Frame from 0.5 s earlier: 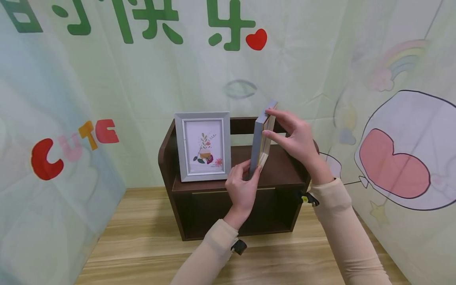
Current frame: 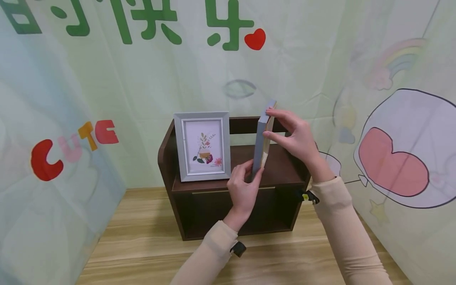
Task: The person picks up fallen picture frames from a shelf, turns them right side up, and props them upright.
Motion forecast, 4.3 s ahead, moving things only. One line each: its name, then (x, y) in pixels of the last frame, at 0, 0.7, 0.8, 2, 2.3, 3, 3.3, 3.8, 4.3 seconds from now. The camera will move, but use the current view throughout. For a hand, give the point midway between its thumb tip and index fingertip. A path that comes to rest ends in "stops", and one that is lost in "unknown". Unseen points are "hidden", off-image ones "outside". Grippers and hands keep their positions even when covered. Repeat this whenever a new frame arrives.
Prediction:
left hand: (251, 165) (260, 169) (262, 169) (260, 167) (261, 169) (257, 169) (250, 169) (242, 168) (236, 168)

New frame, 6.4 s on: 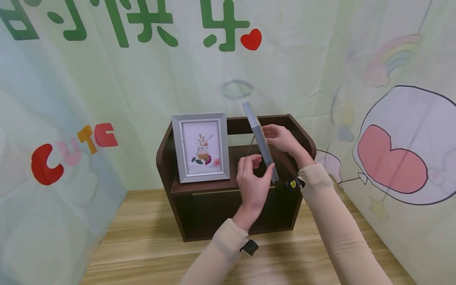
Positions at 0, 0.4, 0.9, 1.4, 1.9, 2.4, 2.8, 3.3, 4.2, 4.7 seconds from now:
left hand: (259, 160) (260, 158) (257, 157) (248, 155) (242, 154) (236, 152) (234, 153) (235, 152) stops
right hand: (252, 134) (252, 136) (251, 138) (257, 138) (261, 139) (265, 139) (268, 143) (274, 145) (279, 148) (278, 148)

